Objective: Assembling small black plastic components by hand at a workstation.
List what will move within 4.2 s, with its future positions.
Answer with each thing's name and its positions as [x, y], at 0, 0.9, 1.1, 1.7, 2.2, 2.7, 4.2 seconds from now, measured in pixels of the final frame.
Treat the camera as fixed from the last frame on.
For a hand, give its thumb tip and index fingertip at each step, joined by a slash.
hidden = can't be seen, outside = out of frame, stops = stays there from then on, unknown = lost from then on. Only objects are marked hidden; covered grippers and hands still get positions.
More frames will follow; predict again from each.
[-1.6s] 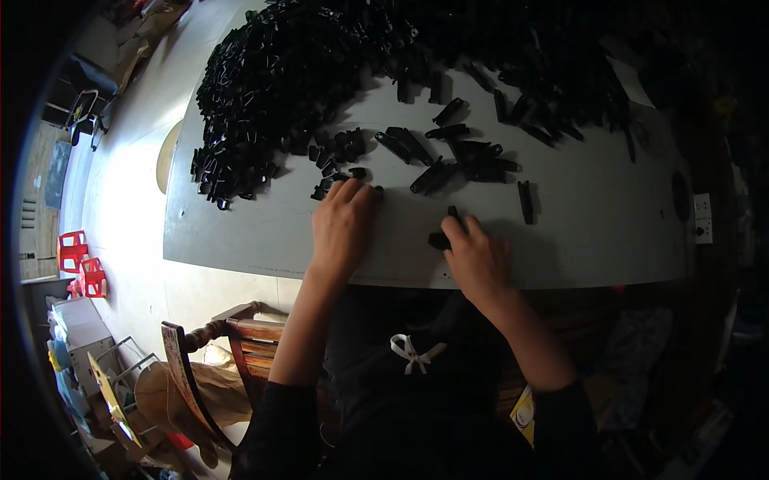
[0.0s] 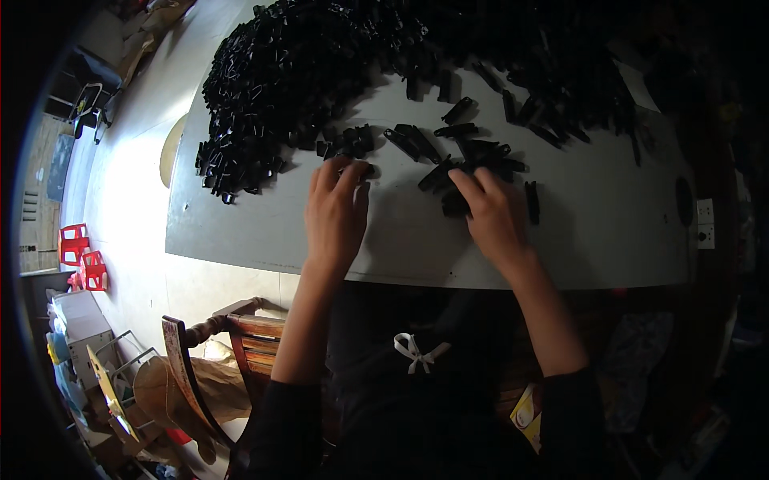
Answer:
long black plastic clip piece: [447, 180] [436, 280] hidden hidden hidden hidden hidden
long black plastic clip piece: [433, 175] [433, 175] [433, 175] [433, 175] [423, 233] [411, 265] hidden
long black plastic clip piece: [497, 181] [497, 181] [497, 181] [497, 181] [497, 181] [497, 181] [476, 222]
small black plastic cap: [368, 172] [418, 277] hidden hidden hidden hidden hidden
small black plastic cap: hidden [331, 188] [331, 188] [325, 191] [378, 245] [394, 265] hidden
small black plastic cap: hidden [354, 178] [354, 178] [354, 178] [354, 178] [354, 178] [349, 215]
left hand: [363, 183]/[364, 168] [410, 294]/[402, 285] [401, 293]/[425, 306] [339, 201]/[331, 197] [373, 260]/[370, 252] [392, 282]/[389, 275] [346, 229]/[349, 222]
right hand: [471, 212]/[456, 185] [471, 301]/[454, 271] [445, 321]/[430, 304] [452, 210]/[440, 180] [457, 254]/[443, 233] [445, 288]/[437, 260] [487, 228]/[483, 211]

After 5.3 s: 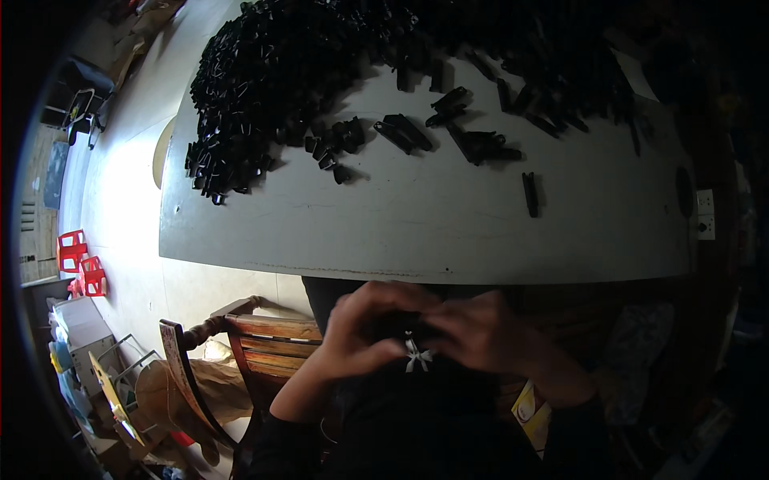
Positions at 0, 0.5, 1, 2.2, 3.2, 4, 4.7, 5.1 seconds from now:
long black plastic clip piece: [393, 137] [393, 137] [387, 142] [396, 304] hidden hidden hidden hidden
long black plastic clip piece: [415, 133] [415, 133] [415, 133] [415, 133] [402, 210] [398, 292] hidden hidden
small black plastic cap: hidden hidden hidden [321, 161] [350, 219] hidden hidden hidden
small black plastic cap: hidden hidden hidden [388, 119] [388, 119] [388, 119] [394, 122] [408, 164]
left hand: [413, 328]/[417, 306] [361, 311]/[425, 313] [339, 193]/[346, 184] [394, 307]/[411, 295] [357, 234]/[355, 226] [384, 299]/[393, 291] [387, 134]/[387, 124] [397, 142]/[401, 133]
right hand: [423, 344]/[422, 316] [390, 340]/[382, 324] [401, 153]/[409, 143] [424, 312]/[413, 293] [421, 199]/[412, 189] [416, 297]/[411, 281] [446, 228]/[441, 212] [544, 210]/[540, 190]

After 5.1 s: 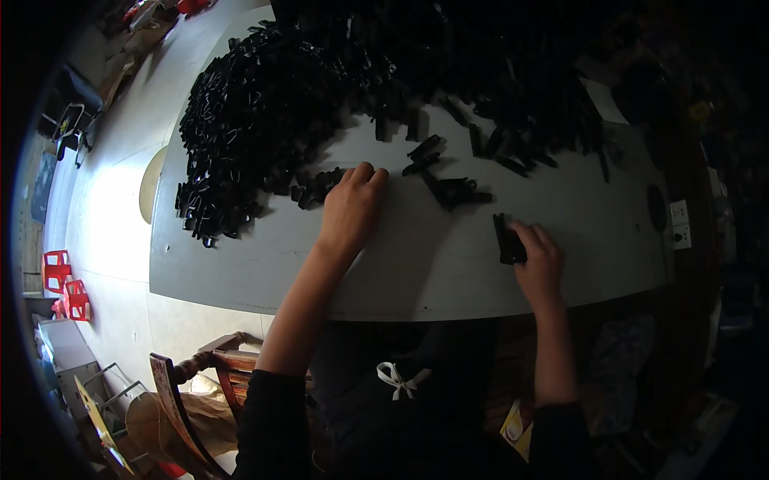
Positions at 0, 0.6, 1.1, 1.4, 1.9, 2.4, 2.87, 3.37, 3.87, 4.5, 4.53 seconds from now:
long black plastic clip piece: [501, 234] [460, 300] [447, 319] [448, 323] [449, 339] hidden hidden hidden hidden hidden hidden
long black plastic clip piece: hidden [453, 187] [453, 187] [453, 187] [453, 187] [453, 187] [452, 213] [414, 308] [418, 322] hidden hidden
small black plastic cap: [386, 216] [413, 296] [419, 319] [422, 324] hidden hidden hidden hidden hidden hidden hidden
small black plastic cap: hidden hidden hidden hidden hidden [307, 205] [301, 214] [391, 306] [403, 322] hidden hidden
left hand: [375, 190]/[378, 182] [407, 307]/[408, 282] [414, 333]/[417, 308] [415, 335]/[420, 312] [431, 356]/[438, 330] [393, 311]/[415, 296] [300, 221]/[300, 211] [385, 319]/[384, 315] [396, 336]/[395, 328] [382, 323]/[386, 298] [363, 293]/[368, 272]
right hand: [515, 246]/[510, 228] [464, 310]/[463, 283] [454, 343]/[462, 305] [461, 340]/[463, 309] [449, 357]/[447, 334] [425, 323]/[419, 306] [449, 218]/[456, 203] [430, 334]/[433, 294] [434, 345]/[433, 309] [398, 375]/[393, 339] [400, 371]/[398, 335]

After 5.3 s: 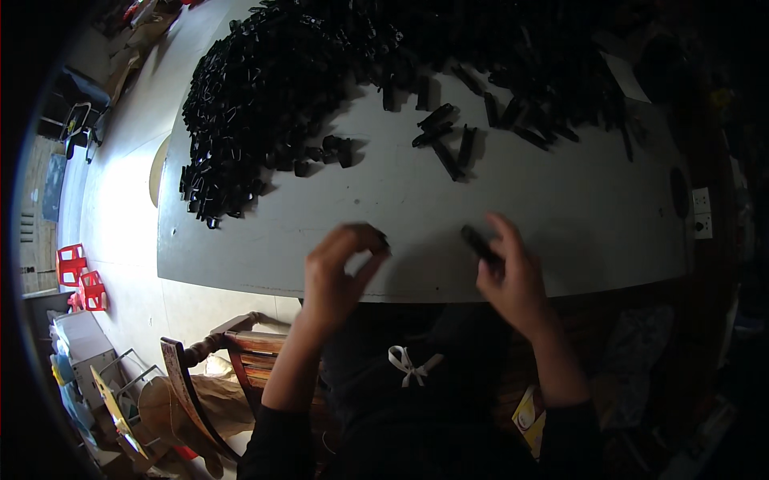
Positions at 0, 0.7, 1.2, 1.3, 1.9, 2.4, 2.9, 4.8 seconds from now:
long black plastic clip piece: [478, 245] [434, 322] hidden hidden hidden hidden hidden hidden
long black plastic clip piece: [446, 161] [446, 161] [446, 161] [446, 161] [451, 242] [441, 297] hidden hidden
long black plastic clip piece: [466, 146] [466, 146] [466, 146] [466, 146] [466, 146] [466, 146] [466, 146] [449, 290]
small black plastic cap: hidden hidden hidden hidden [394, 226] [411, 286] hidden hidden
small black plastic cap: hidden hidden hidden hidden [345, 139] [345, 139] [345, 139] [423, 289]
left hand: [380, 253]/[377, 247] [423, 333]/[418, 323] [412, 277]/[419, 265] [380, 212]/[374, 204] [382, 219]/[386, 212] [413, 303]/[421, 267] [405, 331]/[458, 334] [427, 301]/[415, 272]
right hand: [481, 264]/[487, 214] [438, 329]/[441, 309] [416, 304]/[413, 284] [433, 232]/[443, 218] [451, 259]/[455, 236] [470, 308]/[459, 276] [411, 341]/[395, 318] [458, 307]/[464, 274]

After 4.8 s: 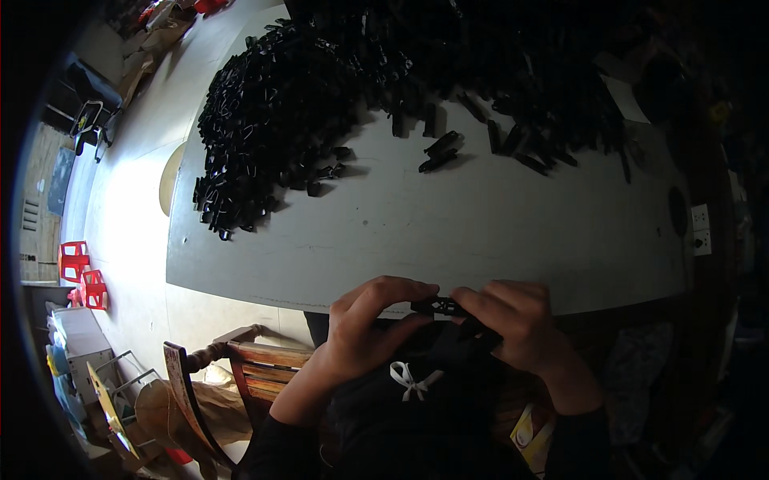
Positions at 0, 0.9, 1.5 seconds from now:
long black plastic clip piece: [437, 161] [429, 159] [393, 273]
small black plastic cap: [315, 188] [310, 191] [377, 276]
left hand: [426, 318]/[414, 290] [318, 197]/[314, 189] [386, 294]/[378, 285]
right hand: [454, 323]/[460, 293] [469, 167]/[445, 153] [437, 283]/[423, 263]

